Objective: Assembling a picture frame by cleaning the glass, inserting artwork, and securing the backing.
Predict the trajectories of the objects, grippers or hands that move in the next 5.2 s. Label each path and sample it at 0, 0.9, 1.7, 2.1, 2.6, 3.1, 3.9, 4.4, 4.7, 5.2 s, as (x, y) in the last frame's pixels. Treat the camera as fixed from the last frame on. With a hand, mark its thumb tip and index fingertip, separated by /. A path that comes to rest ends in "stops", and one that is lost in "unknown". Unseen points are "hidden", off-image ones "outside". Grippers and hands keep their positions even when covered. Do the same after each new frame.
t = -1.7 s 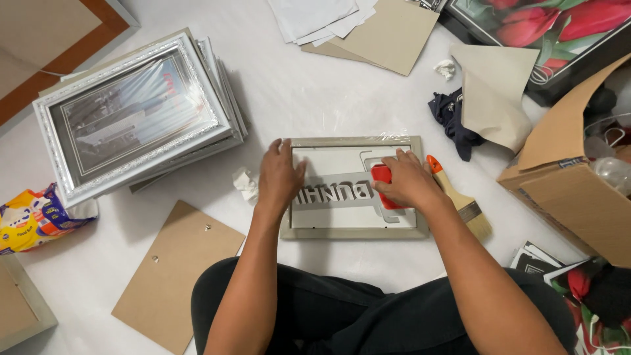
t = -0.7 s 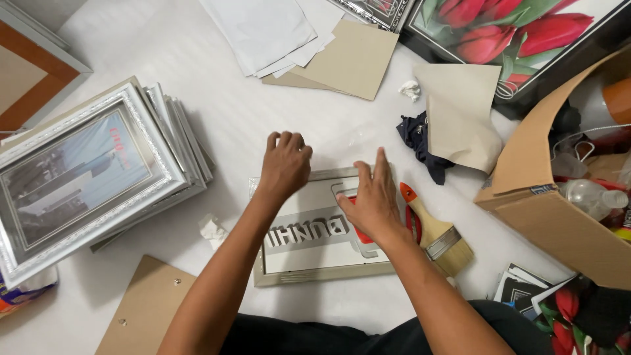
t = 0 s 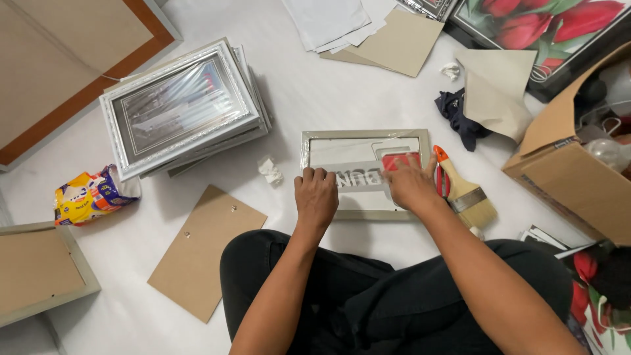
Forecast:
grey-green picture frame: (366, 175) (357, 188) (352, 179) (349, 181) (351, 179) (358, 184) (357, 190) (352, 202) stops
brown backing board: (199, 249) (199, 249) (199, 249) (199, 249) (199, 249) (197, 254) (196, 255) (133, 249) (289, 157) (363, 164)
left hand: (328, 183)/(330, 181) (342, 239)/(347, 190) (352, 207)/(338, 186) (350, 205)/(338, 194) (320, 183)/(307, 172) (191, 282)/(179, 316) (194, 287)/(168, 310) (74, 298)/(69, 301) (209, 172)/(212, 163) (302, 159)/(301, 153)
right hand: (395, 184)/(386, 180) (396, 222)/(393, 196) (377, 220)/(379, 199) (371, 207)/(377, 190) (371, 206)/(380, 197) (373, 208)/(375, 191) (374, 210)/(373, 194) (376, 195)/(382, 178) (409, 139)/(405, 129) (406, 169)/(424, 146)

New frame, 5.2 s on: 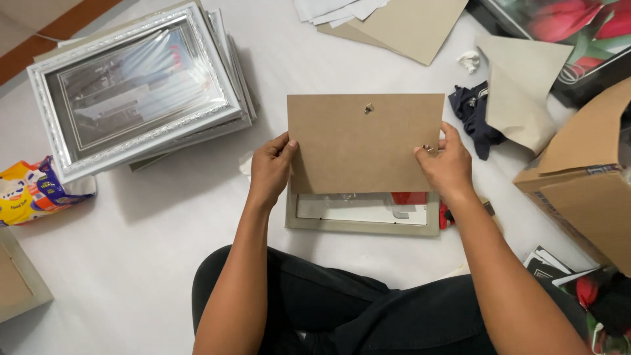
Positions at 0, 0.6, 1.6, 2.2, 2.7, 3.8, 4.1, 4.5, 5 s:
grey-green picture frame: (362, 210) (362, 210) (362, 210) (362, 210) (362, 210) (360, 173) stops
brown backing board: (365, 143) (367, 148) (361, 162) (359, 167) (360, 168) stops
left hand: (295, 142)/(294, 133) (297, 152)/(295, 139) (298, 159)/(300, 158) (296, 161)/(296, 161) (290, 165)/(290, 157) (301, 168)/(293, 141) (301, 169)/(295, 141) (302, 170)/(295, 143) (307, 166)/(299, 147)
right hand: (418, 155)/(440, 127) (409, 164)/(432, 141) (409, 168)/(428, 154) (409, 172)/(425, 161) (410, 176)/(427, 164) (387, 175)/(399, 129) (387, 177)/(397, 132) (382, 179)/(392, 134) (380, 178)/(392, 136)

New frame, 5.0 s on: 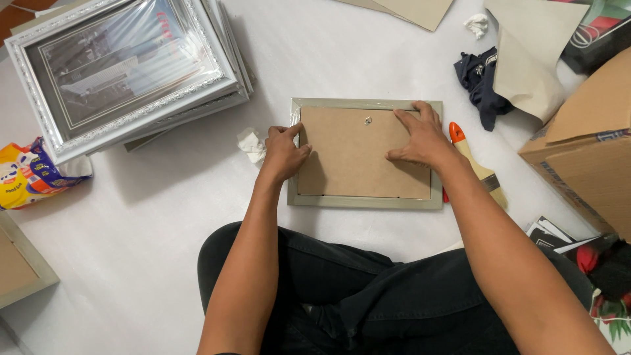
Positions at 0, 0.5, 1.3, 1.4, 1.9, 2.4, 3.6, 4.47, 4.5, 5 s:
grey-green picture frame: (366, 154) (367, 156) (366, 155) (368, 154) (372, 135) (369, 145) stops
brown backing board: (366, 153) (367, 155) (366, 154) (367, 153) (372, 134) (369, 144) stops
left hand: (310, 147)/(301, 128) (308, 147)/(300, 133) (304, 157)/(291, 133) (304, 153)/(291, 131) (302, 161)/(298, 135) (305, 166)/(298, 138) (325, 186)/(297, 133) (327, 168)/(314, 119) (326, 163)/(318, 116) (324, 162)/(315, 95)
right hand: (385, 158)/(397, 114) (383, 161)/(397, 112) (384, 155)/(395, 123) (404, 112)/(415, 88) (448, 155)/(442, 139) (446, 166)/(437, 139) (408, 185)/(418, 173) (409, 163)/(418, 140) (411, 157)/(419, 131) (411, 156)/(413, 95)

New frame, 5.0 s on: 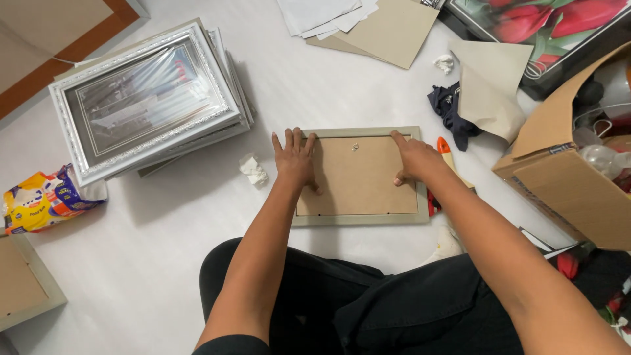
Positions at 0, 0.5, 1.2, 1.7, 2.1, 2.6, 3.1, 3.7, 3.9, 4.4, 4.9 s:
left hand: (319, 193)/(310, 135) (319, 191)/(315, 136) (318, 189)/(312, 134) (292, 187)/(273, 177) (295, 178)/(283, 178) (298, 178)/(287, 182) (296, 173)/(288, 181) (294, 171)/(287, 181) (294, 171)/(287, 181) (296, 174)/(286, 183) (300, 174)/(289, 178)
right hand: (397, 187)/(395, 135) (395, 184)/(392, 138) (396, 183)/(395, 136) (440, 173)/(460, 167) (407, 177)/(428, 172) (416, 176)/(429, 169) (424, 179)/(422, 168) (423, 173)/(426, 164) (422, 173)/(426, 164) (419, 174)/(425, 165) (416, 178)/(424, 171)

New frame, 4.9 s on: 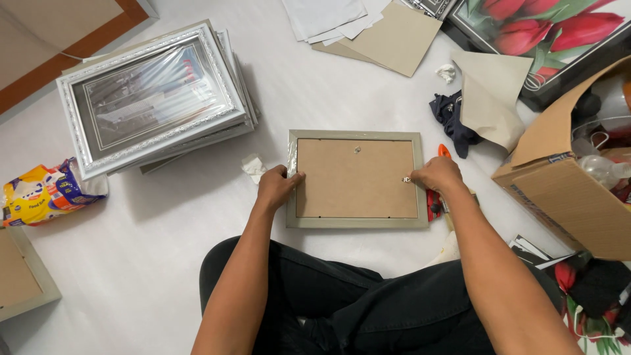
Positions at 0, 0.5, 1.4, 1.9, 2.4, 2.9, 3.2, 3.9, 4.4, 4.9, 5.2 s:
paintbrush with orange-tipped handle: (447, 156) (450, 193) (315, 201) (388, 213) (422, 181) (329, 139) (287, 160) (319, 154) (378, 178) (375, 185) (409, 164)
left hand: (302, 174)/(290, 178) (302, 176)/(290, 181) (306, 189)/(290, 182) (306, 190)/(288, 180) (307, 191)/(292, 180) (297, 159)/(293, 180) (282, 145)/(292, 176) (307, 182)/(291, 184) (308, 176)/(295, 182) (301, 154)/(295, 176) (297, 153)/(293, 178)
right hand: (413, 181)/(421, 175) (438, 178)/(460, 171) (334, 206)/(325, 194) (411, 217)/(407, 204) (433, 165)/(444, 178) (337, 144)/(348, 148) (306, 158)/(311, 159) (342, 143)/(341, 145) (389, 180)/(398, 184) (394, 179)/(397, 179) (422, 168)/(429, 171)

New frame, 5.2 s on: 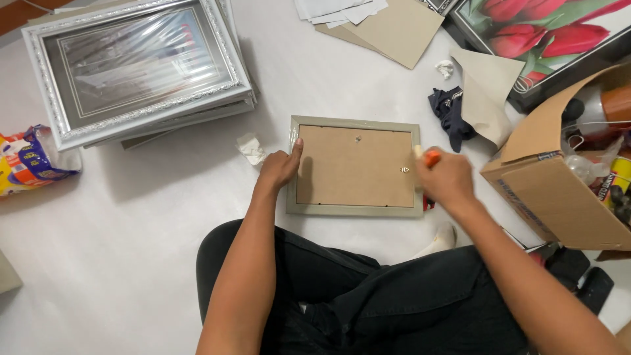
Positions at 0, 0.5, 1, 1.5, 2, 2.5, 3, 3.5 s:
grey-green picture frame: (355, 167) (354, 168) (353, 167) (358, 168) (356, 166) (356, 165) (355, 166) (362, 140)
brown backing board: (355, 166) (353, 168) (353, 166) (359, 165) (357, 165) (355, 165) (355, 166) (362, 142)
paintbrush with orange-tipped handle: (422, 157) (345, 137) (410, 172) (326, 181) (437, 141) (481, 192) (492, 211) (492, 211)
left hand: (300, 139)/(289, 166) (294, 133)/(288, 166) (300, 135)/(288, 163) (299, 135)/(291, 163) (300, 136)/(289, 164) (301, 159)/(284, 163) (304, 156)/(287, 157) (298, 139)/(282, 134)
right hand: (423, 162)/(428, 165) (351, 134)/(350, 136) (408, 180)/(407, 176) (324, 191)/(321, 184) (446, 137)/(445, 136) (443, 179)/(456, 169) (410, 183)/(417, 177) (414, 151)/(422, 148)

